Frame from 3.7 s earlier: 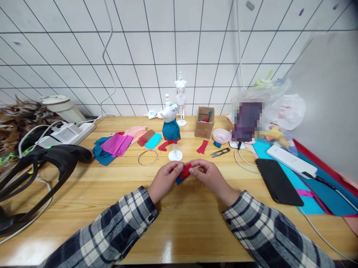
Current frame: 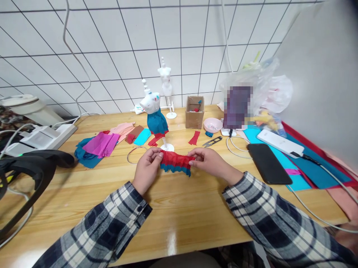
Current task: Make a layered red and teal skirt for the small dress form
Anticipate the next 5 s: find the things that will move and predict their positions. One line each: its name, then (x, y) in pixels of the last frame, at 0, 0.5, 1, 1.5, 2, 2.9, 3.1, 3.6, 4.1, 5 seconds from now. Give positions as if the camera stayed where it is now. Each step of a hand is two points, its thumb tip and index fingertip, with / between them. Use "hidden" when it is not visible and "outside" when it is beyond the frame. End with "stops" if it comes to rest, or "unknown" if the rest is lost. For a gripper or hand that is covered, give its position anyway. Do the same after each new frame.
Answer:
red and teal pleated paper ruffle: (176, 162) (182, 170) (181, 174) (182, 172) (183, 177) (153, 145) (167, 146) (169, 142) (175, 143) (165, 134)
small white dress form with teal skirt: (156, 118) (156, 118) (156, 118) (156, 118) (152, 120) (153, 133) (154, 136) (153, 131) (159, 131) (160, 136)
left hand: (165, 153)/(163, 153) (175, 163)/(174, 158) (178, 169)/(179, 160) (165, 162)/(161, 151) (151, 117)/(155, 107) (165, 126)/(156, 109) (156, 123)/(155, 108) (147, 120)/(163, 110) (164, 122)/(166, 112) (147, 109)/(163, 109)
right hand: (189, 163)/(187, 160) (183, 169)/(181, 163) (180, 169)/(180, 167) (182, 168)/(185, 163) (175, 173)/(182, 171) (157, 134)/(155, 132) (165, 138)/(172, 129) (166, 135)/(178, 124) (169, 133)/(177, 122) (173, 119)/(176, 117)

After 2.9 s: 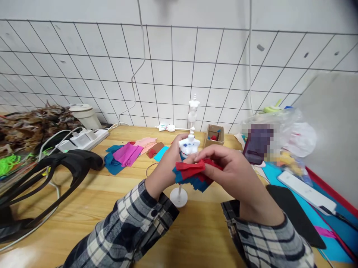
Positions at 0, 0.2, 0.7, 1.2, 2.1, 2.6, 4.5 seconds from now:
red and teal pleated paper ruffle: (193, 174) (207, 179) (206, 174) (209, 176) (202, 166) (202, 160) (213, 175)
small white dress form with teal skirt: (186, 159) (188, 162) (193, 161) (196, 161) (197, 167) (198, 171) hidden
left hand: (199, 156)/(191, 139) (194, 153)/(192, 138) (197, 156)/(200, 142) (204, 156)/(202, 144) (194, 144)/(201, 143) (193, 140)/(201, 149) unknown
right hand: (197, 165)/(195, 163) (206, 172)/(212, 165) (203, 167)/(216, 160) (205, 165)/(214, 157) (211, 154)/(212, 152) (210, 155)/(212, 148) (212, 174)/(218, 172)

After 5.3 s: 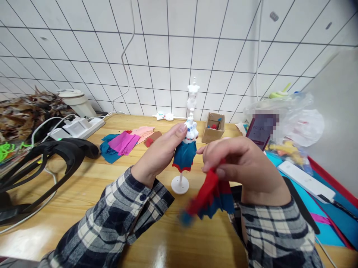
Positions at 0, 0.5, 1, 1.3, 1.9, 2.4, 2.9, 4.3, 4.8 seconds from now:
red and teal pleated paper ruffle: (211, 196) (195, 157) (197, 157) (197, 158) (191, 153) (190, 162) (190, 167) (199, 154) (186, 148)
small white dress form with teal skirt: (186, 150) (187, 150) (189, 151) (189, 152) (186, 156) (188, 163) (192, 164) (195, 150) (182, 147)
left hand: (186, 123)/(197, 129) (188, 126)/(199, 127) (194, 131)/(204, 131) (201, 148)/(205, 139) (187, 137)/(195, 127) (184, 144)/(198, 136) (189, 149)/(198, 144) (193, 151)/(192, 130) (184, 143)/(181, 129)
right hand: (199, 162)/(196, 161) (193, 145)/(198, 149) (195, 142)/(202, 148) (195, 143)/(205, 149) (205, 147)/(209, 147) (206, 157)/(208, 148) (204, 155)/(207, 150) (192, 148)/(196, 131) (185, 147)/(196, 144)

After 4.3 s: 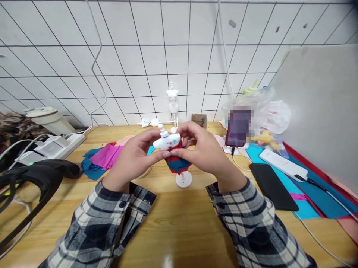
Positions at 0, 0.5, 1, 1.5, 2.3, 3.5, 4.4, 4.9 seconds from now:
red and teal pleated paper ruffle: (178, 158) (165, 154) (165, 157) (165, 156) (162, 159) (153, 156) (153, 154) (151, 159)
small white dress form with teal skirt: (174, 154) (161, 154) (160, 155) (160, 153) (157, 155) (145, 151) stops
left hand: (171, 156)/(169, 136) (162, 149)/(159, 136) (163, 154)/(159, 138) (167, 150)/(158, 133) (164, 149)/(157, 138) (157, 141)/(142, 131) (157, 138)/(142, 128) (157, 146)/(146, 133)
right hand: (170, 153)/(174, 136) (165, 153)/(175, 149) (168, 150)/(167, 151) (168, 146)/(167, 141) (166, 147)/(167, 146) (163, 152)/(160, 153) (166, 155)/(167, 159) (197, 152)/(194, 152)

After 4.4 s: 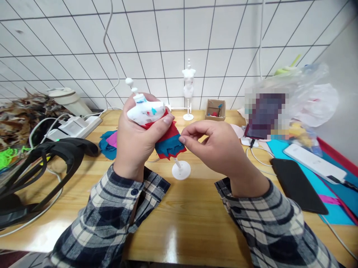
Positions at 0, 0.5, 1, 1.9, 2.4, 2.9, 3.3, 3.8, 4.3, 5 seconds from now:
red and teal pleated paper ruffle: (167, 137) (165, 142) (168, 147) (172, 147) (174, 146) (173, 147) (174, 148) (173, 146) (174, 143) (189, 127)
small white dress form with teal skirt: (159, 132) (161, 134) (162, 141) (168, 142) (169, 141) (168, 142) (170, 143) (170, 143) (172, 140) (187, 127)
left hand: (175, 117)/(158, 106) (174, 127)/(162, 112) (175, 140)/(166, 118) (174, 137)/(170, 120) (176, 135)/(171, 119) (175, 137)/(171, 119) (176, 140)/(172, 117) (122, 134)/(125, 126) (181, 168)/(178, 166) (185, 159)/(183, 153)
right hand: (182, 139)/(182, 144) (214, 140)/(210, 139) (220, 160)/(209, 159) (212, 154)/(203, 152) (208, 156)/(203, 157) (214, 151)/(208, 148) (217, 147)/(216, 148) (224, 145)/(221, 140) (214, 159)/(211, 142) (218, 151)/(218, 153)

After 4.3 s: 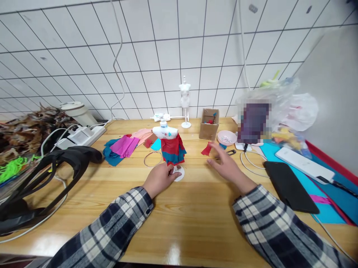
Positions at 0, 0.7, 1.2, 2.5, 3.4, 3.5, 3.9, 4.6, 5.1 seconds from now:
red and teal pleated paper ruffle: (172, 148) (185, 133) stops
small white dress form with teal skirt: (171, 146) (184, 134) stops
thin roll of tape: (153, 159) (153, 159) (155, 159) (179, 171) (177, 172) (178, 173) (181, 175) (161, 159) (159, 159)
left hand: (180, 173)/(177, 170) (183, 163)/(181, 158) (155, 165)/(153, 167) (182, 186)/(188, 184) (182, 184)/(183, 188) (182, 182)/(180, 188) (179, 180)/(178, 189) (165, 164)/(165, 165) (185, 178)/(185, 187)
right hand: (210, 162)/(206, 147) (213, 155)/(213, 157) (219, 155)/(214, 142) (188, 181)/(186, 173) (191, 176)/(188, 178) (192, 175)/(190, 178) (189, 183)/(185, 186) (192, 174)/(193, 178) (189, 177)/(191, 181)

